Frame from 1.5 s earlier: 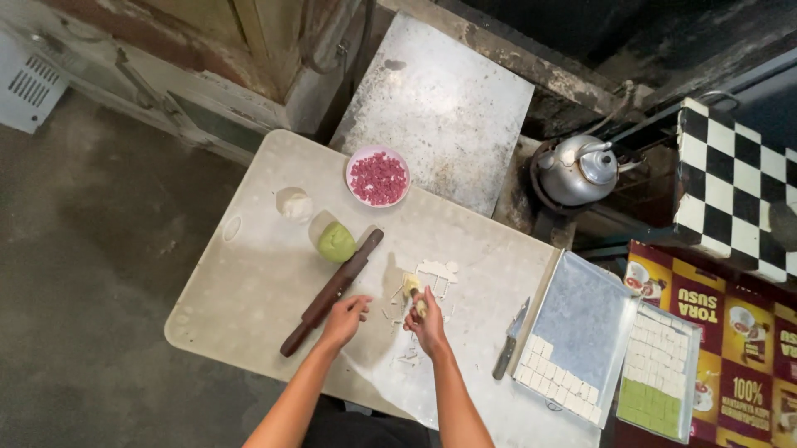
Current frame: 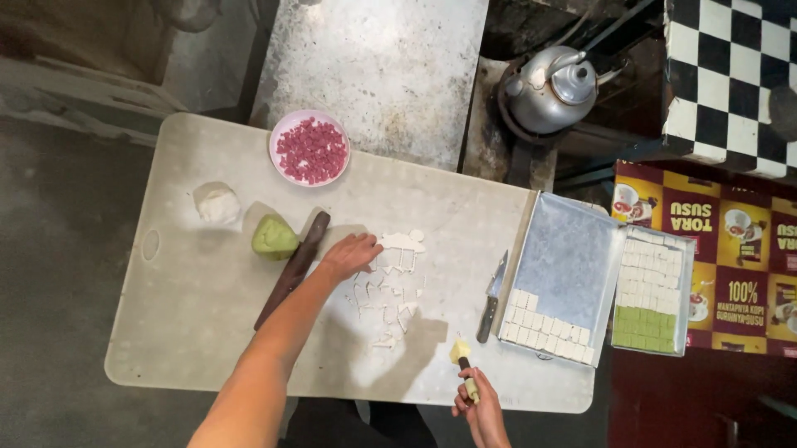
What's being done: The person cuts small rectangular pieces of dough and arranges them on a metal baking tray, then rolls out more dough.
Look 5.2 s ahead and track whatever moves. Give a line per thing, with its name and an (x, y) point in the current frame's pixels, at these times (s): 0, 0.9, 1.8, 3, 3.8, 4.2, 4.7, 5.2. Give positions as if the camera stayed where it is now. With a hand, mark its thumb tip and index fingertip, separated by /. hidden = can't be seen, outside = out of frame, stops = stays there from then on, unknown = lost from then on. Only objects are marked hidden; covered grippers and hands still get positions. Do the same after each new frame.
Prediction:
yellow plunger dough cutter with dark stem: (464, 368) (458, 354) (437, 356) (465, 366) (465, 366) (465, 366) (465, 366) (449, 350)
small white rectangular dough piece: hidden hidden (401, 318) (542, 315) (532, 307) (528, 307) (552, 306) (552, 306)
left hand: (366, 270)/(374, 253) (360, 264)/(367, 258) (383, 316)/(380, 309) (482, 419)/(489, 407) (476, 422)/(478, 411) (470, 421)/(470, 411) (452, 408)/(452, 393) (392, 389)/(391, 375)
right hand: (478, 369)/(461, 376) (472, 352)/(454, 359) (452, 348)/(452, 337) (534, 317)/(541, 306) (523, 307)/(528, 289) (514, 311)/(519, 297) (496, 319)/(497, 308) (442, 351)/(443, 342)

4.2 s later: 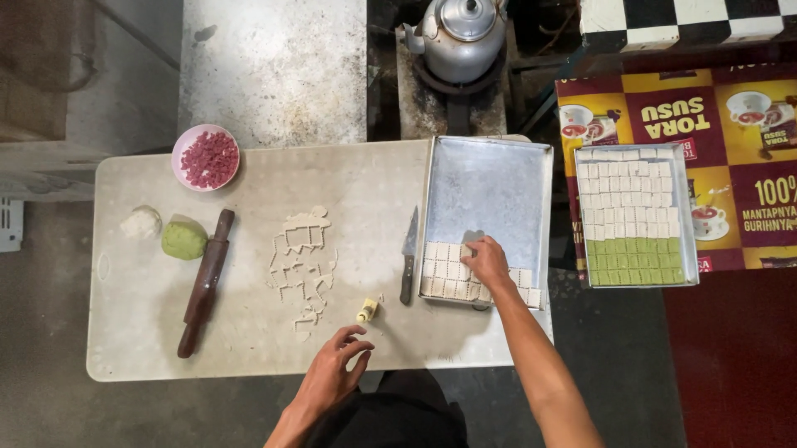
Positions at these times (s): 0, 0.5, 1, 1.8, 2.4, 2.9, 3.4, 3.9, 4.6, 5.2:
yellow plunger dough cutter with dark stem: (367, 311) (367, 311) (372, 303) (307, 205) (289, 206) (319, 202) (303, 205) (302, 207) (312, 204) (317, 204)
left hand: (367, 357)/(370, 348) (350, 348)/(352, 335) (294, 337)/(296, 326) (237, 322)/(247, 315) (255, 286)/(263, 279) (315, 204)/(322, 198) (284, 219)/(291, 216) (285, 216)/(292, 213) (320, 206)/(323, 204) (322, 207)/(324, 206)
right hand: (462, 260)/(468, 245) (412, 264)/(424, 256) (375, 307)/(378, 299) (321, 203)/(335, 198) (293, 188)/(322, 186) (342, 207)/(339, 193) (316, 213)/(320, 200) (317, 216)/(319, 202) (325, 201)/(329, 202) (336, 177)/(319, 202)

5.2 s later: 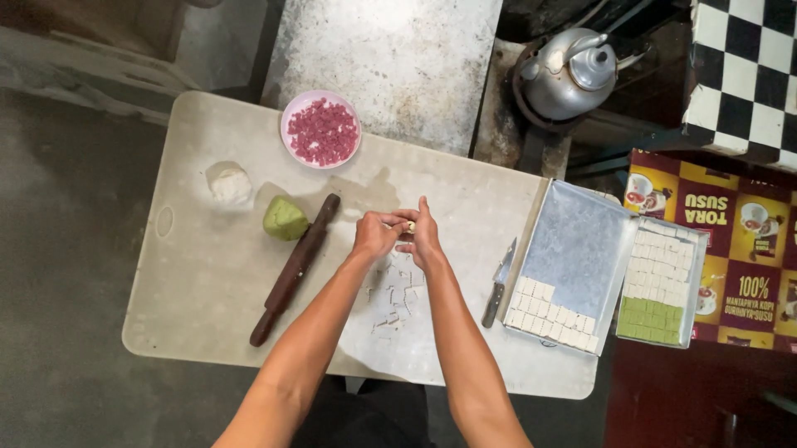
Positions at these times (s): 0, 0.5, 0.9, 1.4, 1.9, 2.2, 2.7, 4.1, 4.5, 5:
yellow plunger dough cutter with dark stem: (408, 228) (392, 226) (395, 224) (426, 274) (423, 308) (426, 310) (426, 315) (450, 328) (487, 330) (487, 330)
small white rectangular dough piece: hidden hidden hidden hidden hidden hidden (395, 293) (437, 332) (493, 350) (554, 305)
left hand: (403, 226)/(402, 224) (398, 225)/(400, 219) (394, 233)/(396, 228) (377, 287)/(374, 273) (386, 289)/(387, 272) (375, 283)/(373, 264) (395, 296)/(399, 280) (435, 338)/(430, 321) (489, 354)/(479, 338) (530, 369)/(515, 339)
right hand: (425, 198)/(392, 215) (422, 195)/(400, 218) (417, 201)/(404, 221) (471, 262)/(454, 292) (484, 295)/(464, 328) (492, 297)/(471, 332) (494, 302)/(471, 324) (465, 315)/(439, 310) (503, 336)/(490, 317) (557, 308)/(550, 302)

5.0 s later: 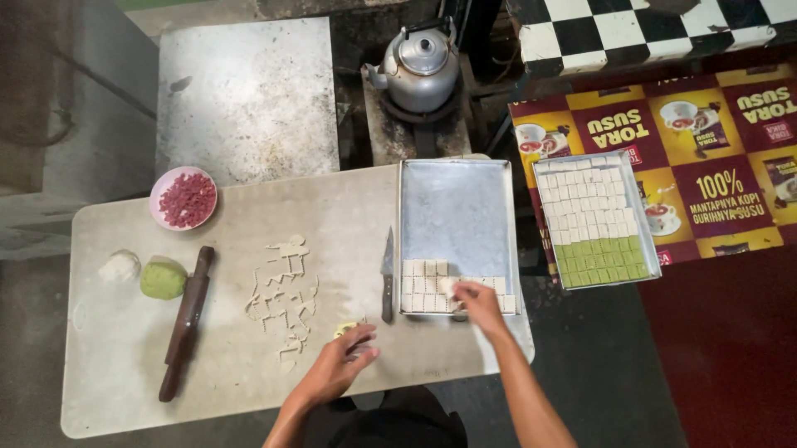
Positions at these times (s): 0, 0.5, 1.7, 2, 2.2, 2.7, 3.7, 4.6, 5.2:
yellow plunger dough cutter with dark stem: (346, 331) (346, 331) (346, 331) (336, 326) (336, 321) (297, 235) (287, 235) (300, 233) (302, 233)
small white rectangular dough piece: (450, 287) (456, 264) (448, 260) stops
left hand: (376, 354)/(371, 329) (350, 348)/(349, 334) (324, 352)/(324, 341) (306, 354)/(308, 342) (285, 352)/(288, 341) (231, 340)/(241, 331) (236, 303)/(246, 296) (296, 229)/(304, 228) (301, 233)/(307, 231)
right hand: (454, 290)/(450, 287) (459, 266)/(458, 265) (417, 271)/(421, 268) (327, 341)/(334, 310) (340, 324)/(341, 315) (309, 238)/(313, 227) (303, 241)/(302, 212) (321, 233)/(318, 230) (324, 220)/(308, 234)

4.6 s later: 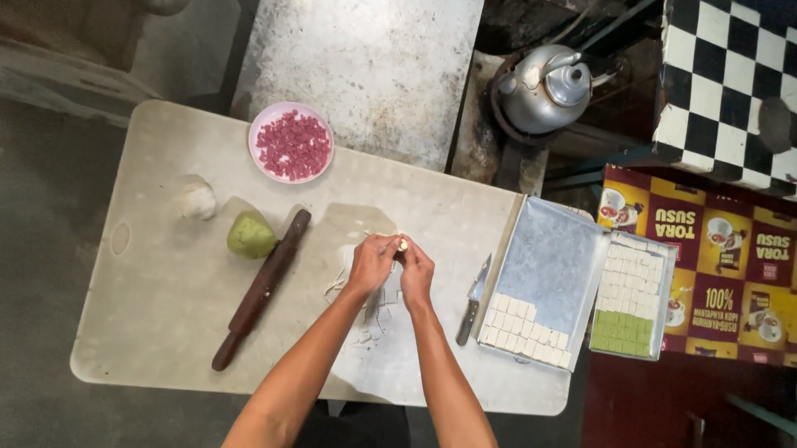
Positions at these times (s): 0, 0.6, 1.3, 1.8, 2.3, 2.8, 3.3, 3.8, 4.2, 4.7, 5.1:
yellow plunger dough cutter with dark stem: (400, 246) (401, 247) (388, 251) (395, 259) (414, 300) (388, 331) (393, 334) (393, 347) (398, 355) (430, 372) (431, 378)
small white rectangular dough piece: hidden hidden hidden hidden hidden hidden hidden hidden (367, 322) (367, 326) (400, 372)
left hand: (397, 241)/(401, 239) (396, 244)/(396, 240) (351, 282)/(361, 275) (326, 325)/(335, 317) (357, 315)/(356, 304) (367, 296)/(367, 292) (354, 287)/(356, 277) (363, 327)/(370, 306) (364, 313)/(373, 310) (372, 325)/(369, 311) (396, 370)/(393, 356)
right hand: (409, 245)/(401, 237) (421, 236)/(390, 239) (413, 233)/(392, 251) (413, 246)/(400, 262) (442, 290)/(425, 312) (419, 323)/(404, 351) (444, 323)/(417, 356) (452, 341)/(425, 379) (457, 347)/(430, 386) (451, 353)/(436, 381) (444, 358)/(421, 376)

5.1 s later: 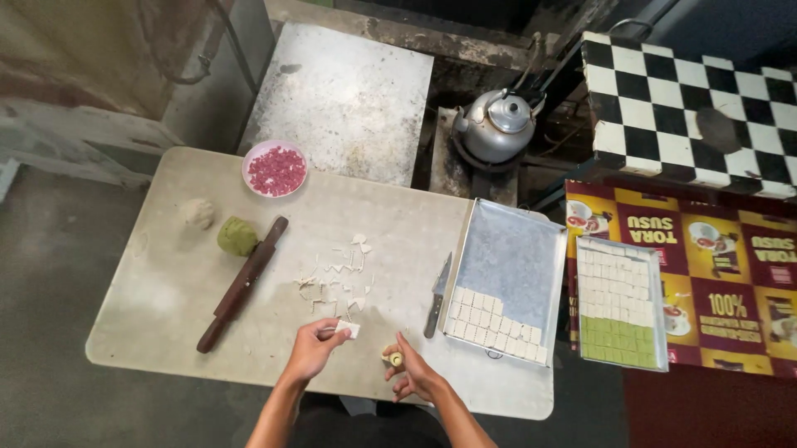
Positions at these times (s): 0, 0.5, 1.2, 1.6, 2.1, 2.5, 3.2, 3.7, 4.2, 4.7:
kitchen knife with dark handle: (438, 296) (438, 296) (438, 296) (438, 296) (438, 296) (438, 296) (438, 296) (438, 296) (442, 282) (421, 258)
small white rectangular dough piece: (347, 330) (403, 350) (509, 309) (500, 297) (496, 295) (497, 296) (499, 296) (508, 295) stops
left hand: (347, 333)/(348, 325) (400, 356)/(399, 344) (410, 345)/(407, 336) (392, 342)/(391, 335) (384, 338)/(384, 330) (384, 339)/(383, 332) (376, 341)/(375, 334) (343, 358)/(342, 350) (332, 375)/(329, 367) (332, 336)/(326, 331)
right hand: (401, 333)/(385, 358) (424, 344)/(409, 337) (510, 314)/(509, 313) (500, 294)/(499, 302) (496, 297)/(500, 301) (495, 299)/(498, 303) (506, 294)/(507, 278) (421, 325)/(417, 329) (432, 307)/(441, 314) (425, 281)/(441, 278)

